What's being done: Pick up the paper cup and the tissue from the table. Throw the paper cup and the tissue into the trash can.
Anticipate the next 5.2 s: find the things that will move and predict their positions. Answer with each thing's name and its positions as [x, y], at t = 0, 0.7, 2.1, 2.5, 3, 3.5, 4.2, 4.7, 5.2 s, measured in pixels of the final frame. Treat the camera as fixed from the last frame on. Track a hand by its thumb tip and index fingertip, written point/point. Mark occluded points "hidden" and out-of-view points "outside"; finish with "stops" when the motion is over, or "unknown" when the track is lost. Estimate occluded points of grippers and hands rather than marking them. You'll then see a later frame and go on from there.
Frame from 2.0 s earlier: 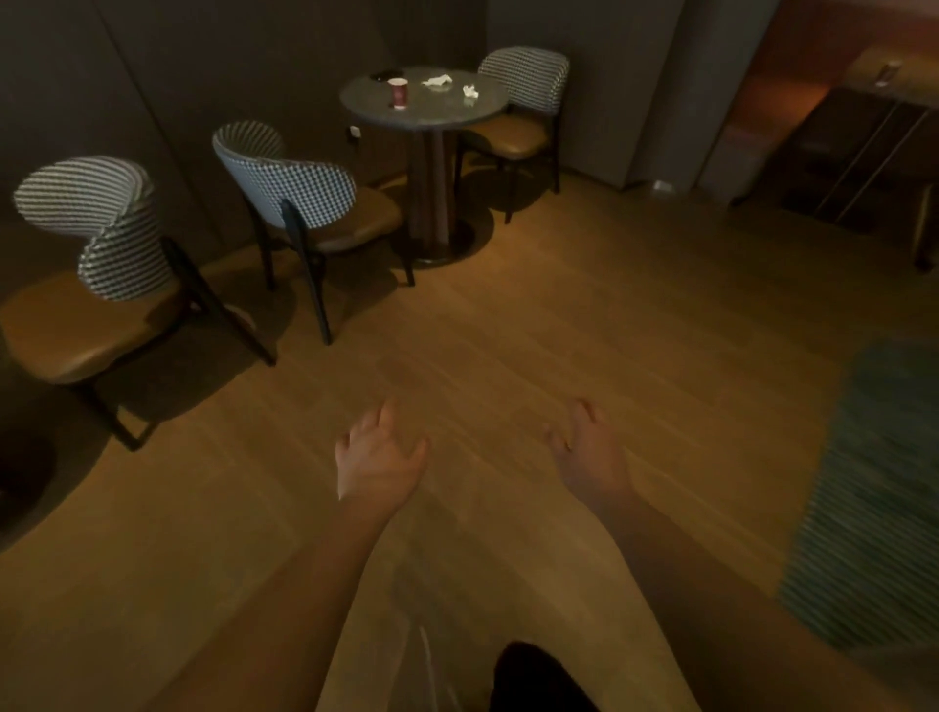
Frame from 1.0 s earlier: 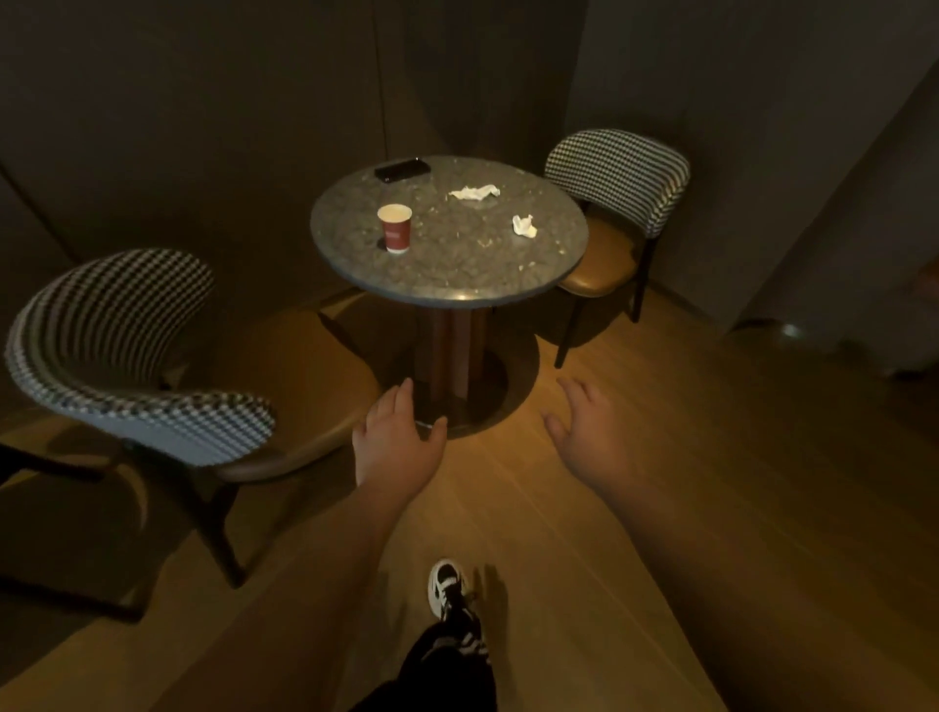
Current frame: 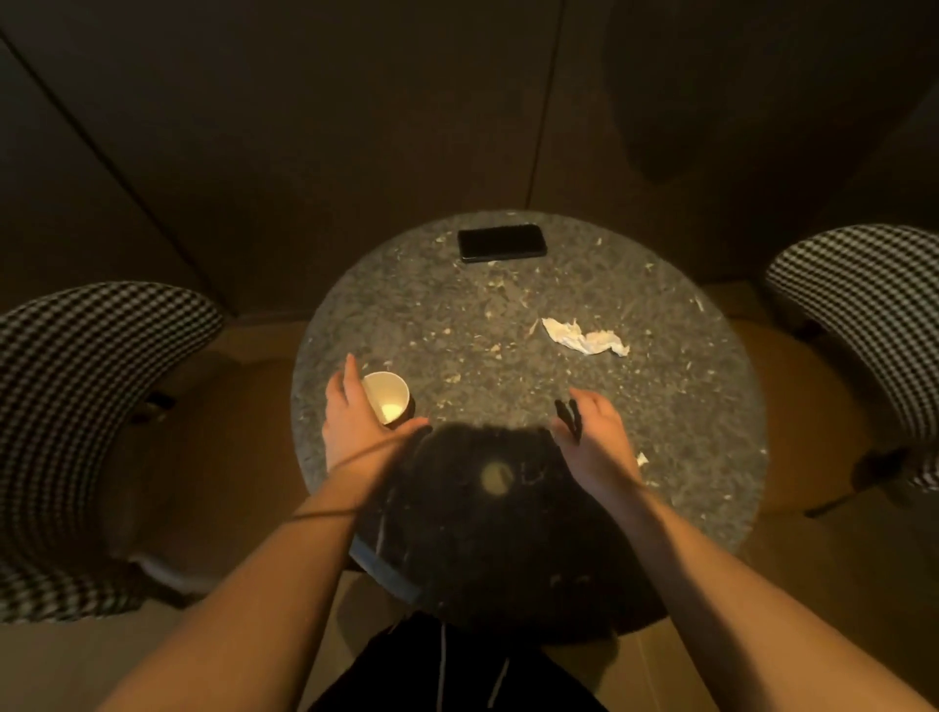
red paper cup: [387, 399] [486, 372] [451, 341] [397, 365] [227, 621] outside hidden hidden hidden
crumpled white tissue: [641, 460] [612, 458] [562, 331] [499, 351] [323, 499] outside hidden hidden hidden
long crumpled white tissue: [584, 339] [584, 339] [551, 321] [486, 342] [302, 505] outside hidden hidden hidden
left hand: [428, 419]/[354, 354] [509, 398]/[489, 360] [480, 349]/[443, 314] [428, 367]/[381, 337] [272, 607]/[161, 636] outside unknown
right hand: [554, 417]/[571, 388] [620, 469]/[617, 462] [561, 330]/[563, 323] [497, 353]/[499, 345] [321, 506]/[313, 493] outside unknown

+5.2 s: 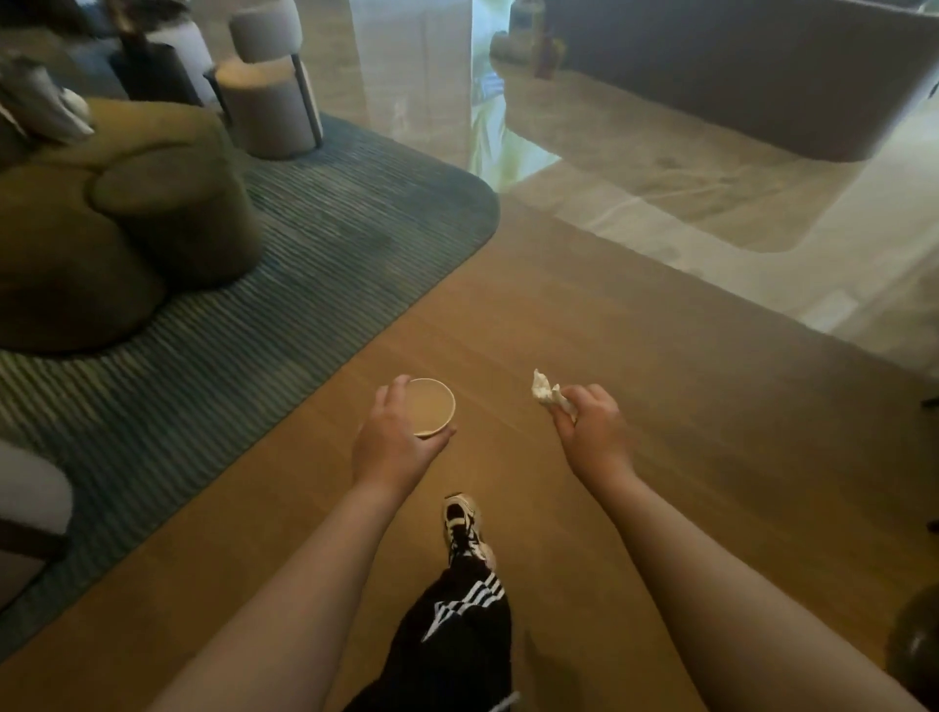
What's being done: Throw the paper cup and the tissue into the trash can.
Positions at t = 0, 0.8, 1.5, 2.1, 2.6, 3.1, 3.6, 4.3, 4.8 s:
red paper cup: [428, 407] [448, 161] [412, 72] [379, 29] [350, 7] outside [245, 3] [223, 30] [233, 78]
crumpled white tissue: [556, 396] [524, 116] [467, 28] outside outside outside outside outside [207, 26]
long crumpled white tissue: [543, 388] [516, 110] [462, 25] outside outside outside outside outside [206, 27]
left hand: [455, 424]/[409, 376] [469, 113]/[445, 98] [428, 25]/[410, 16] outside outside outside outside outside [219, 32]/[211, 39]
right hand: [550, 402]/[556, 397] [521, 105]/[522, 107] [465, 20]/[466, 25] outside outside outside outside outside [206, 22]/[205, 26]

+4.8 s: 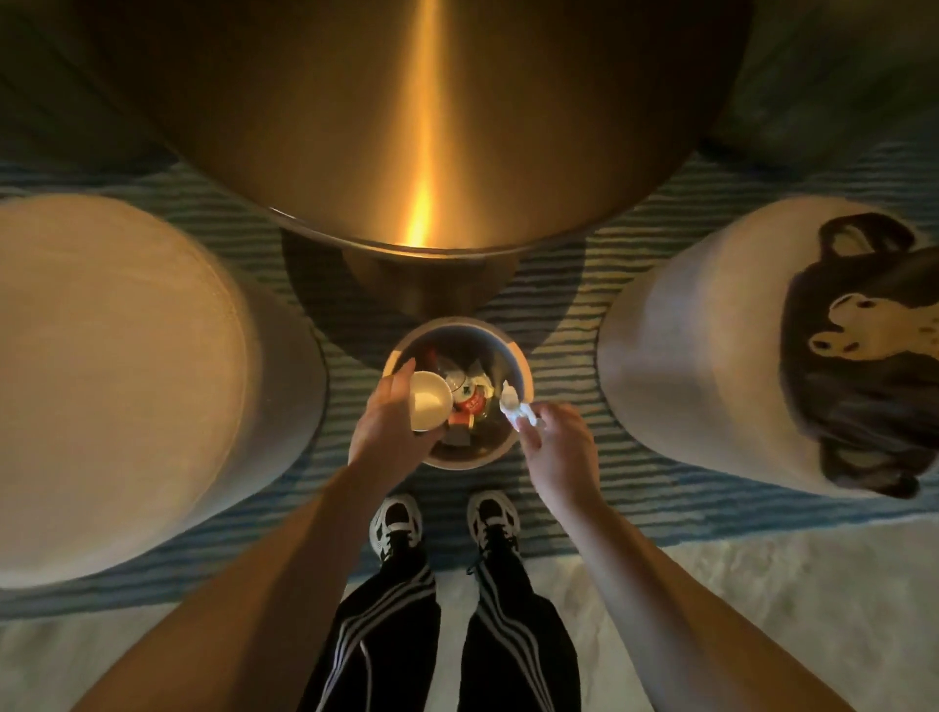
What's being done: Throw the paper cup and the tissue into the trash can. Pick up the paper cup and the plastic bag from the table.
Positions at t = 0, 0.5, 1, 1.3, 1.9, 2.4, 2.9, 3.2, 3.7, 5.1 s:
crumpled white tissue: [522, 413] [478, 392] [469, 484] hidden hidden hidden hidden hidden hidden hidden
long crumpled white tissue: [511, 401] [456, 380] [460, 469] hidden hidden hidden hidden hidden hidden hidden
left hand: [446, 433]/[410, 362] [399, 453]/[354, 411] [283, 559]/[165, 496] outside unknown
right hand: [522, 415]/[529, 406] [466, 413]/[495, 366] [488, 467]/[502, 374] outside/[115, 539] unknown

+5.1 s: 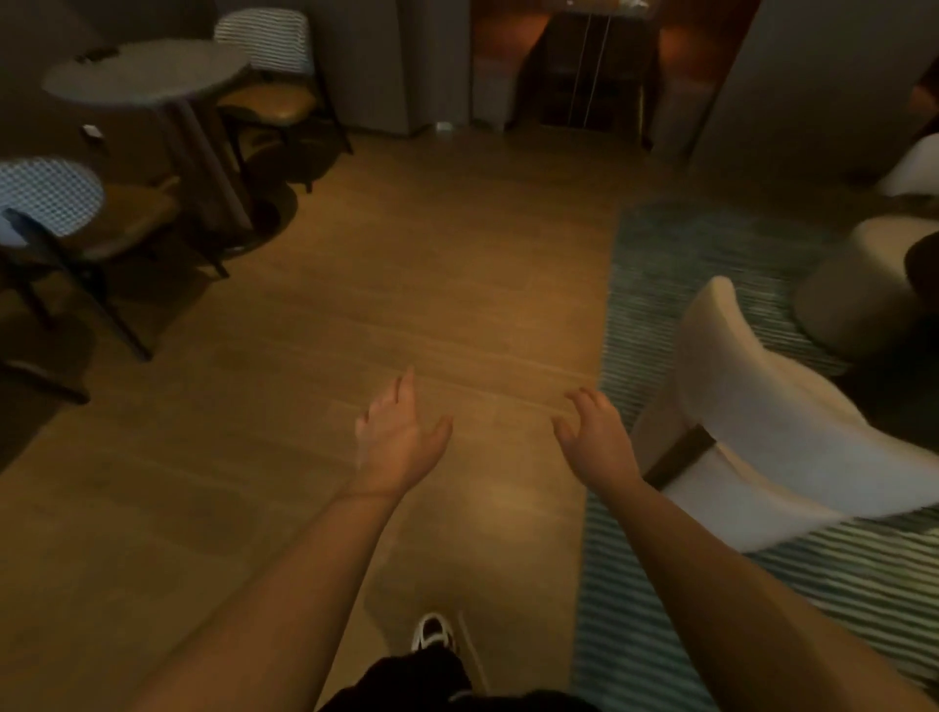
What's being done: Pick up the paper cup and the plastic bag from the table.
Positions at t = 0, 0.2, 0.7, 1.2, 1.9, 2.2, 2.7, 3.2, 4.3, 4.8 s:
left hand: [448, 411]/[405, 363] [450, 301]/[417, 265] [480, 160]/[461, 141] [506, 89]/[492, 75] [544, 27]/[536, 17] [561, 0]/outside outside outside outside outside
right hand: [555, 417]/[569, 391] [543, 317]/[558, 301] [541, 168]/[550, 164] [547, 98]/[555, 96] [575, 32]/[581, 31] [591, 3]/[597, 1] outside outside [636, 3]/[637, 7] outside

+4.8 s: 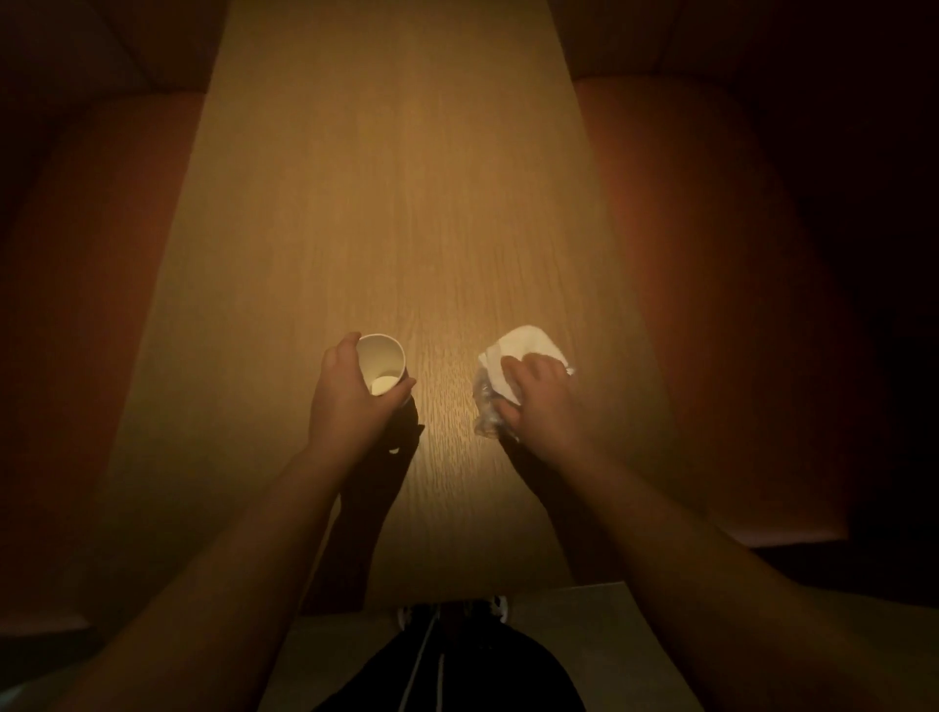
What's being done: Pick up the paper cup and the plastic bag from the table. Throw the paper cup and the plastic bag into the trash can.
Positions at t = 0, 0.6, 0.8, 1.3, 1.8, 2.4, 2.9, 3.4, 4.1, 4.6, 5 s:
red paper cup: [380, 366] [386, 364] [420, 360] [609, 442] outside outside hidden hidden hidden hidden hidden
clear plastic bag: [490, 402] [492, 387] [521, 380] [721, 526] outside hidden hidden hidden hidden hidden hidden
left hand: [413, 375]/[358, 328] [416, 375]/[366, 325] [450, 376]/[403, 319] [630, 495]/[618, 412] outside unknown
right hand: [496, 395]/[507, 356] [491, 392]/[485, 368] [525, 387]/[518, 361] [712, 554]/[717, 519] outside unknown

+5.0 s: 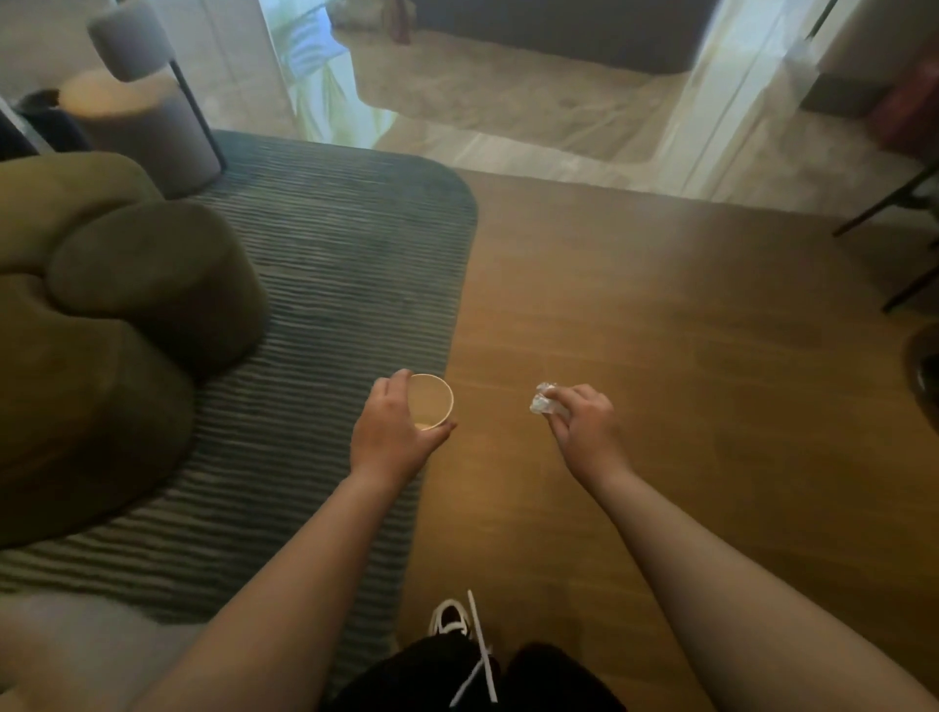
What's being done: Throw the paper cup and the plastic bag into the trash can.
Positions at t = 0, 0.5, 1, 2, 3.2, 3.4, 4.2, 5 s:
red paper cup: [428, 401] [468, 230] [511, 132] [534, 37] outside outside outside outside
clear plastic bag: [544, 399] [548, 234] [578, 138] [576, 38] outside outside outside outside
left hand: [454, 417]/[407, 369] [487, 239]/[453, 211] [527, 139]/[498, 117] [545, 39]/[524, 29] outside outside outside outside
right hand: [547, 409]/[542, 393] [551, 238]/[547, 231] [580, 139]/[576, 136] [580, 37]/[576, 38] outside outside outside outside

